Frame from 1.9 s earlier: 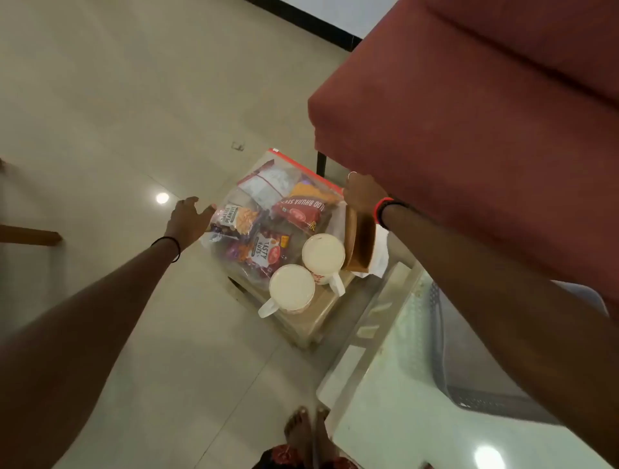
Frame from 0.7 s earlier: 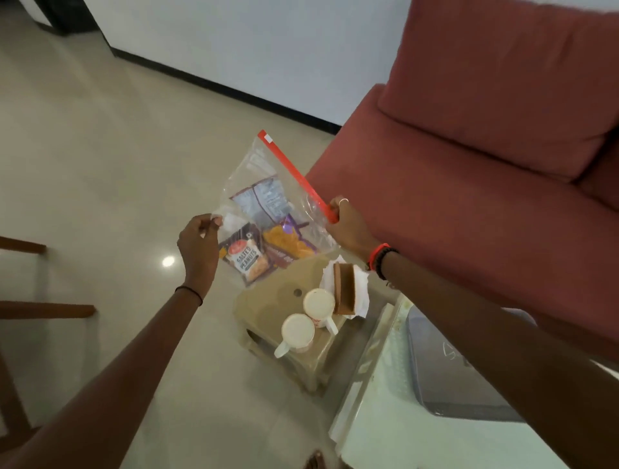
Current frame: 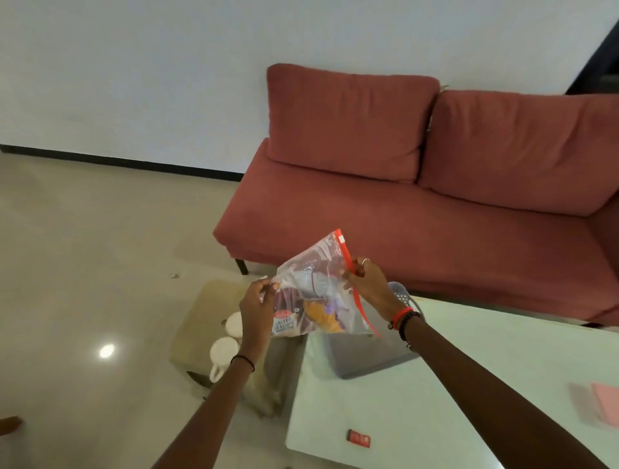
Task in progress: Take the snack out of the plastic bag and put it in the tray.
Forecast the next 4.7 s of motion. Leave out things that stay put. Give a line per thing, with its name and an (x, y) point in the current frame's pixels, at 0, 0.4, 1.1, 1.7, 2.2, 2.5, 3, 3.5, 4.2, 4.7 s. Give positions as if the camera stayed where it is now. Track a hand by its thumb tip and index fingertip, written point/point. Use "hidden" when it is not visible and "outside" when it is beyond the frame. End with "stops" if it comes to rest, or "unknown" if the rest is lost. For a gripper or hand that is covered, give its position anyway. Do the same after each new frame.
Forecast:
clear zip bag with red seal: (315, 290) (393, 313) (454, 324) (431, 295) (454, 309) (458, 311) (465, 321) (448, 330) (403, 334) (405, 339)
yellow and maroon snack packet: (323, 314) (411, 336) (459, 351) (437, 321) (456, 338) (462, 342) (461, 322) (451, 330) (386, 337) (386, 352)
salted peanuts packet: (285, 317) (383, 343) (437, 363) (415, 336) (433, 352) (438, 355) hidden hidden hidden hidden
white snack packet with red edges: (314, 283) (388, 310) (448, 325) (420, 293) (439, 306) (447, 309) (442, 319) (437, 328) (399, 336) hidden
left hand: (276, 286)/(274, 283) (353, 305)/(339, 285) (448, 272)/(446, 272) (414, 236)/(412, 237) (449, 247)/(451, 241) (453, 252)/(456, 249) (454, 262)/(418, 259) (420, 310)/(411, 324) (385, 315)/(386, 324) (380, 320)/(377, 323)
right hand: (347, 271)/(346, 271) (411, 281)/(404, 278) (464, 280)/(457, 272) (495, 315)/(500, 317) (508, 306)/(497, 299) (503, 304)/(492, 300) (480, 302)/(480, 308) (478, 319)/(489, 320) (428, 321)/(434, 321) (366, 329)/(374, 339)

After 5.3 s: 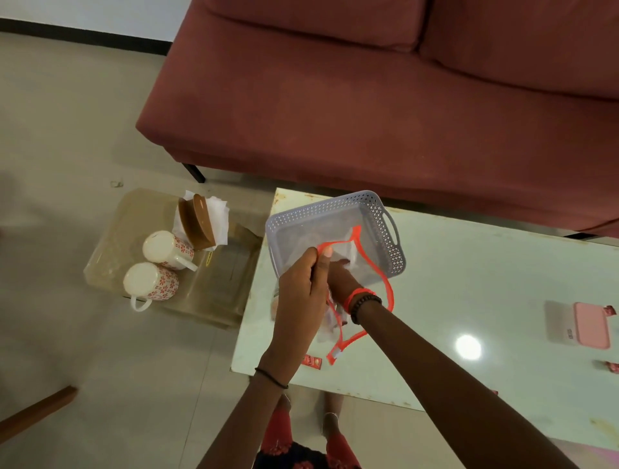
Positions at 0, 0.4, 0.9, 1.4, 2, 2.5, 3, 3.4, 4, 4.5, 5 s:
clear zip bag with red seal: (356, 285) (346, 268) (330, 258) (314, 240) (315, 230) (323, 236) (349, 267) (385, 312) (373, 324) (316, 286) (283, 252)
yellow and maroon snack packet: (326, 280) (328, 272) (369, 226) (402, 233) (387, 252) (386, 252) (391, 250) stops
salted peanuts packet: hidden hidden hidden hidden (296, 221) (306, 232) (330, 259) (339, 258) (353, 257) (367, 255) (390, 213)
white snack packet with red edges: hidden hidden (342, 261) (322, 241) (326, 229) (336, 238) (360, 276) (366, 303) (376, 343) (338, 301) (297, 255)
pink Tasty Nuts packet: hidden hidden (323, 252) (304, 236) (309, 229) (320, 238) (344, 269) (337, 275) (325, 284) (316, 291) (280, 255)
left hand: (328, 253)/(330, 262) (326, 252)/(326, 256) (301, 223)/(304, 228) (287, 207)/(288, 223) (289, 200)/(291, 212) (298, 212)/(300, 225) (325, 243)/(326, 252) (365, 285)/(364, 294) (358, 297)/(354, 298) (288, 245)/(300, 264) (254, 222)/(272, 230)
right hand: (316, 267)/(312, 278) (329, 261)/(332, 258) (387, 224)/(394, 209) (410, 226)/(420, 224) (397, 245)/(399, 244) (400, 240)/(404, 240) (374, 257)/(360, 258) (341, 275)/(349, 287) (341, 298)/(347, 305) (380, 259)/(377, 240) (393, 207)/(398, 206)

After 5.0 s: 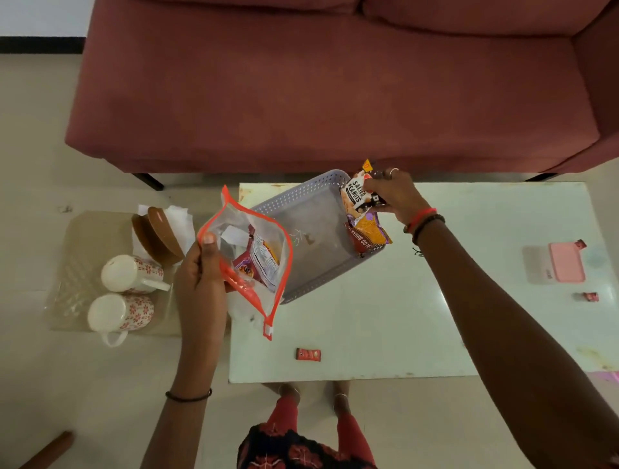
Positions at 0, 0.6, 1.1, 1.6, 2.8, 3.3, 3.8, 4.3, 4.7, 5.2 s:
clear zip bag with red seal: (249, 261) (266, 222) (287, 229) (314, 252) (456, 298) (411, 281) (389, 291) (348, 254) (297, 246) (259, 233)
salted peanuts packet: (360, 191) (348, 196) stops
white snack packet with red edges: (265, 261) (284, 221) (300, 229) (318, 244) (464, 275) (420, 273) (380, 271) (441, 203) (370, 223) (352, 235)
pink Tasty Nuts packet: (246, 265) (268, 228) (283, 234) (302, 253) hidden hidden hidden (365, 260) (290, 257) (269, 240)
left hand: (209, 235)/(231, 239) (232, 204)/(250, 225) (256, 218)/(269, 230) (282, 239)/(298, 253) (418, 263)/(426, 259) (382, 251)/(386, 251) (355, 245)/(374, 258) (310, 231)/(326, 247) (258, 226)/(277, 238) (223, 224)/(240, 236)
right hand: (362, 184)/(367, 183) (353, 191)/(362, 190) (360, 192)/(368, 183) (360, 211)/(360, 221) unknown

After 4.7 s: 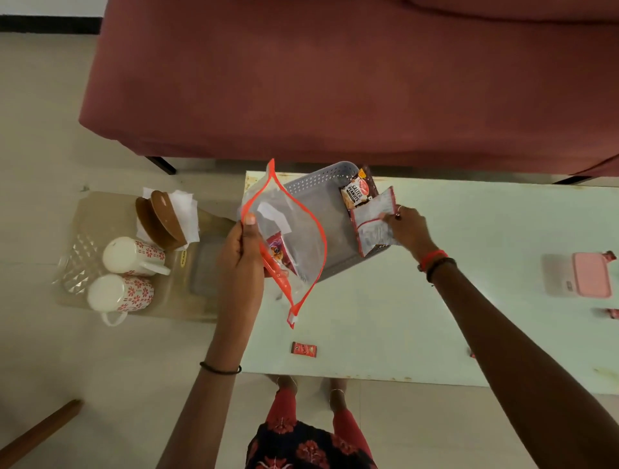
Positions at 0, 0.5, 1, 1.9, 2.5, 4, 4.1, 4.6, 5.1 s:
clear zip bag with red seal: (287, 242) (248, 226) (252, 227) (357, 288) (407, 320) (240, 232) (232, 227) (223, 218) (233, 220)
white snack packet with red edges: (375, 220) (358, 232) stops
pink Tasty Nuts packet: (280, 252) (260, 235) (251, 241) (351, 301) hidden (341, 180) (340, 184) (339, 191) (343, 192)
left hand: (248, 218)/(267, 232) (211, 214)/(229, 228) (219, 213)/(236, 227) (333, 264)/(336, 257) (382, 298)/(388, 298) (194, 206)/(207, 240) (189, 202)/(202, 235) (185, 196)/(201, 226) (195, 202)/(216, 222)
right hand: (381, 215)/(383, 220) (365, 228)/(369, 228) (372, 220)/(375, 219) (323, 263)/(325, 276) (350, 266)/(357, 264) (355, 186)/(351, 180) (351, 190)/(348, 183) (348, 191)/(352, 190) (349, 198)/(354, 188)

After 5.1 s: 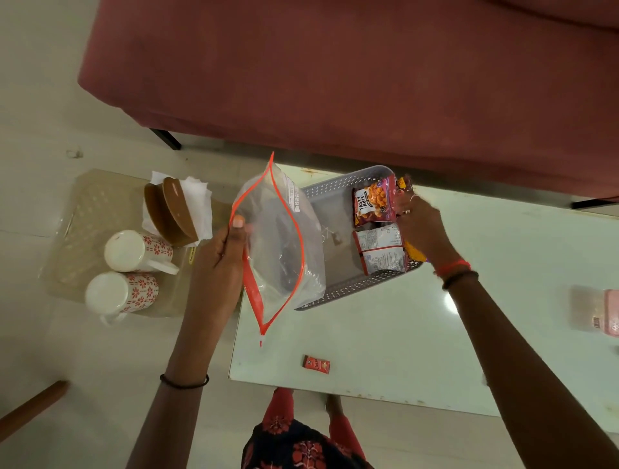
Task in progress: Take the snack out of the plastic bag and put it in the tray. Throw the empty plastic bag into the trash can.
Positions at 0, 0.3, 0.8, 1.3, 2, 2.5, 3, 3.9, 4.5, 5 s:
clear zip bag with red seal: (278, 244) (310, 262) (337, 284) (392, 325) (439, 447) outside outside outside outside outside
left hand: (238, 221)/(255, 241) (289, 241)/(316, 255) (292, 274)/(301, 281) (450, 417)/(428, 359) outside outside outside outside outside outside
right hand: (393, 214)/(398, 203) (325, 305)/(358, 221) (391, 300)/(395, 290) (465, 356)/(476, 325) outside outside outside outside outside outside

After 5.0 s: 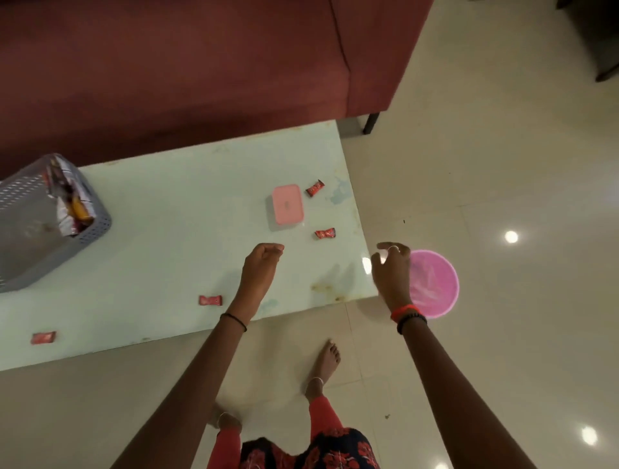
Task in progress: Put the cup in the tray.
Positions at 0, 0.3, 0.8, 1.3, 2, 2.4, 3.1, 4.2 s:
left hand: (278, 252)/(284, 248) (181, 276)/(190, 270) outside outside outside outside outside outside
right hand: (377, 254)/(378, 247) (279, 257)/(280, 245) (75, 296)/(81, 284) outside outside outside outside outside

